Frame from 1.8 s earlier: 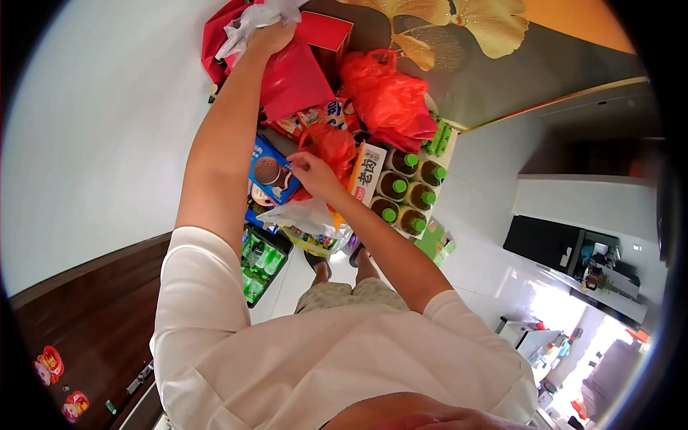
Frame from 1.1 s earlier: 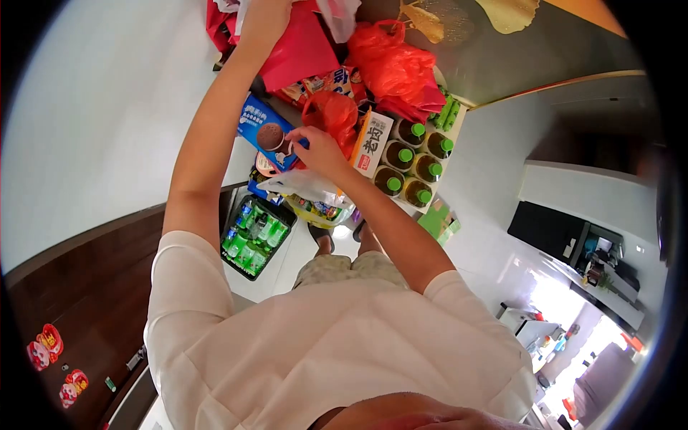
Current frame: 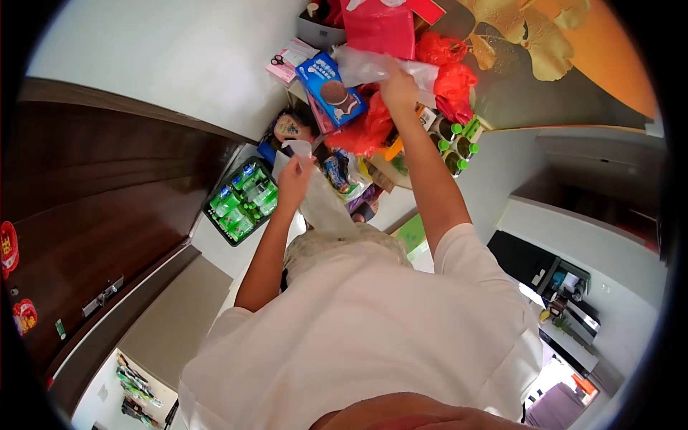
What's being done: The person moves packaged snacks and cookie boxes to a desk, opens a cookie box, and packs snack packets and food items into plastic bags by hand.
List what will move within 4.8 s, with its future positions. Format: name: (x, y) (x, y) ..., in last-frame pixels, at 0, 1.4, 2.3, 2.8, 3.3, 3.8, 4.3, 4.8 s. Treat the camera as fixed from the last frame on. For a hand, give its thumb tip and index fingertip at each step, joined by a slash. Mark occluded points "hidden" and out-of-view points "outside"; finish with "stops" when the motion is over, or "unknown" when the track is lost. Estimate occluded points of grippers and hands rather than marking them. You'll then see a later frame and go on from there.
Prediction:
large clear plastic bag: (317, 193) (358, 183) (365, 185) (364, 175) (360, 173) (359, 172) (356, 177) (353, 177)
small translucent plastic bag: (378, 70) outside outside stops
red plastic bag: (363, 129) (363, 129) (430, 27) outside outside outside outside outside
left hand: (314, 162)/(310, 161) (377, 144)/(366, 137) (390, 152)/(382, 145) (380, 140)/(378, 131) (375, 139)/(369, 135) (374, 137)/(372, 131) (365, 142)/(363, 138) (361, 139)/(357, 138)
right hand: (386, 80)/(388, 58) outside (468, 31)/(480, 19) outside outside outside outside outside

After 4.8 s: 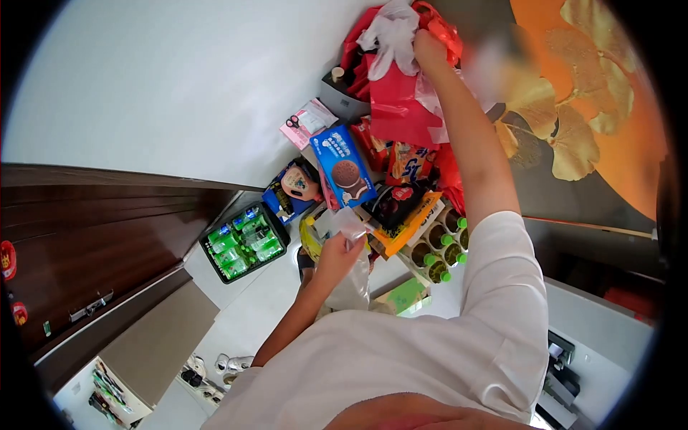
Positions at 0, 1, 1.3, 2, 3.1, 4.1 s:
large clear plastic bag: (350, 269) (351, 270) (348, 281) (334, 284) (336, 290) (300, 304)
white plastic bag with handles: (391, 37) (391, 37) (391, 37) (391, 37) (416, 47) (422, 54)
small translucent plastic bag: (462, 86) (485, 154) (346, 221) (325, 231) (331, 232) (291, 251)
red plastic bag: (441, 32) (488, 85) (488, 85) (432, 37) hidden hidden
left hand: (364, 239)/(361, 234) (364, 236)/(360, 225) (335, 227)/(333, 214) (326, 248)/(320, 235) (330, 252)/(326, 240) (295, 267)/(291, 255)
right hand: (412, 47)/(416, 45) (483, 179)/(484, 164) (380, 220)/(377, 203) (421, 53)/(426, 57) (410, 59)/(406, 54) (330, 206)/(367, 171)

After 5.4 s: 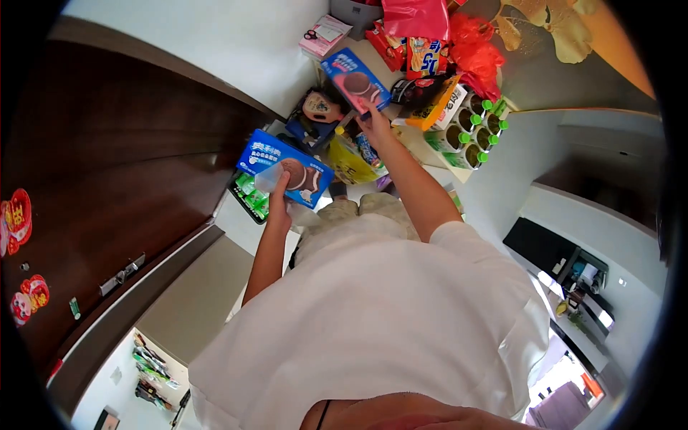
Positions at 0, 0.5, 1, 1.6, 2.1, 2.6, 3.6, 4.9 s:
blue Oreo box: (286, 169) (267, 233) (283, 366) (286, 414) (254, 411) (212, 413) (162, 392) (162, 392)
blue and pink Oreo box: (356, 83) (313, 169) (279, 323) (264, 389) (222, 394) (182, 383) (177, 380) (176, 376)
large clear plastic bag: (296, 211) (305, 235) (320, 325) (313, 372) (285, 378) (242, 390) (162, 399) (142, 365)
left hand: (287, 172)/(287, 168) (274, 245)/(269, 227) (293, 374)/(285, 358) (292, 416)/(285, 409) (258, 415)/(254, 406) (214, 417)/(213, 408) (157, 420)/(153, 414) (133, 399)/(132, 401)
right hand: (369, 100)/(367, 106) (358, 186)/(351, 161) (323, 334)/(304, 313) (283, 396)/(273, 386) (230, 400)/(231, 395) (184, 391)/(186, 381) (180, 386)/(177, 378) (176, 381)/(173, 371)

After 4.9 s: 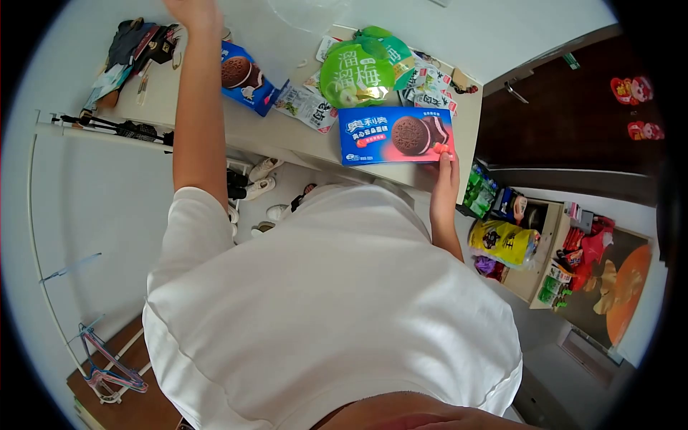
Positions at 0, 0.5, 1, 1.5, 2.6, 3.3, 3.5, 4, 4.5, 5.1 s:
blue Oreo box: (245, 78) (245, 78) (217, 96) (199, 113) (293, 142) (199, 116) (190, 109) (193, 100) (215, 81) (214, 79)
large clear plastic bag: (290, 27) (200, 44) stops
left hand: outside (188, 49)/(175, 38) (189, 107)/(179, 99) (183, 145)/(146, 128) (315, 193)/(270, 146) (173, 179)/(147, 72) (176, 155)/(147, 69) (188, 151)/(174, 54) (226, 115)/(192, 69) (225, 108)/(196, 67)
right hand: (446, 154)/(441, 142) (326, 125)/(318, 109) (240, 124)/(263, 70) (239, 150)/(265, 84) (286, 175)/(298, 131) (205, 166)/(224, 87) (194, 157)/(215, 77) (189, 137)/(183, 81) (202, 116)/(211, 57) (208, 111)/(211, 52)

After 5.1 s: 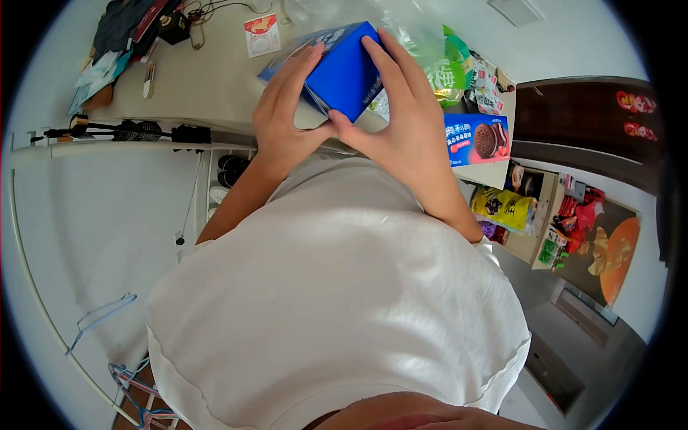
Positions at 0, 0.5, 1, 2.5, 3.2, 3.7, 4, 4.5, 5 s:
blue Oreo box: (328, 70) (328, 66) (338, 77) (319, 91) (333, 83) (330, 90) (300, 104) (319, 131) (319, 129)
left hand: (337, 108)/(320, 52) (341, 106)/(335, 50) (322, 110)/(332, 10) (295, 124)/(309, 92) (237, 100)/(237, 24) (245, 104)/(226, 17) (238, 121)/(221, 25) (281, 71)/(309, 35) (289, 69)/(309, 42)
right hand: (340, 116)/(368, 42) (348, 109)/(378, 41) (367, 112)/(371, 47) (391, 154)/(402, 75) (373, 159)/(402, 130) (372, 166)/(404, 133) (362, 156)/(372, 125) (356, 106)/(359, 74) (357, 92)/(365, 69)

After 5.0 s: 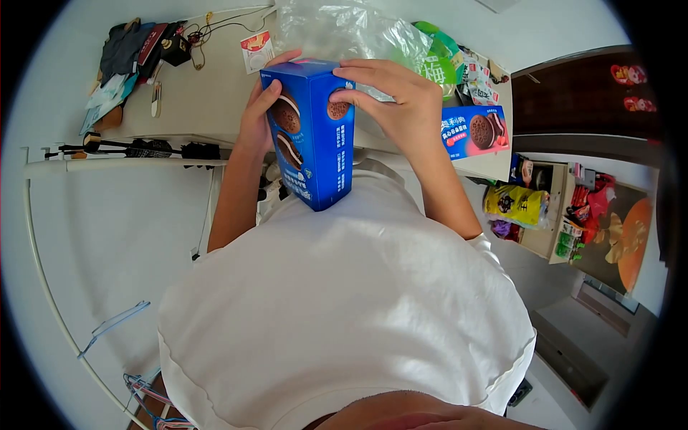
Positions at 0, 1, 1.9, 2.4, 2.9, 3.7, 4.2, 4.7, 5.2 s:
blue Oreo box: (310, 131) (298, 128) (297, 131) (297, 134) (286, 139) (274, 112) (259, 110) (253, 100) (249, 98)
left hand: (278, 79)/(296, 53) (262, 76)/(287, 56) (262, 78)/(288, 59) (268, 76)/(288, 65) (252, 83)/(277, 70) (281, 102)/(258, 58) (216, 71)/(227, 80) (234, 59)/(238, 65) (206, 78)/(200, 59)
right hand: (340, 93)/(344, 70) (341, 104)/(339, 98) (334, 128)/(335, 106) (322, 133)/(333, 102) (303, 150)/(317, 122) (301, 100)/(311, 89) (305, 116)/(310, 100) (291, 122)/(298, 105) (284, 101)/(286, 89)

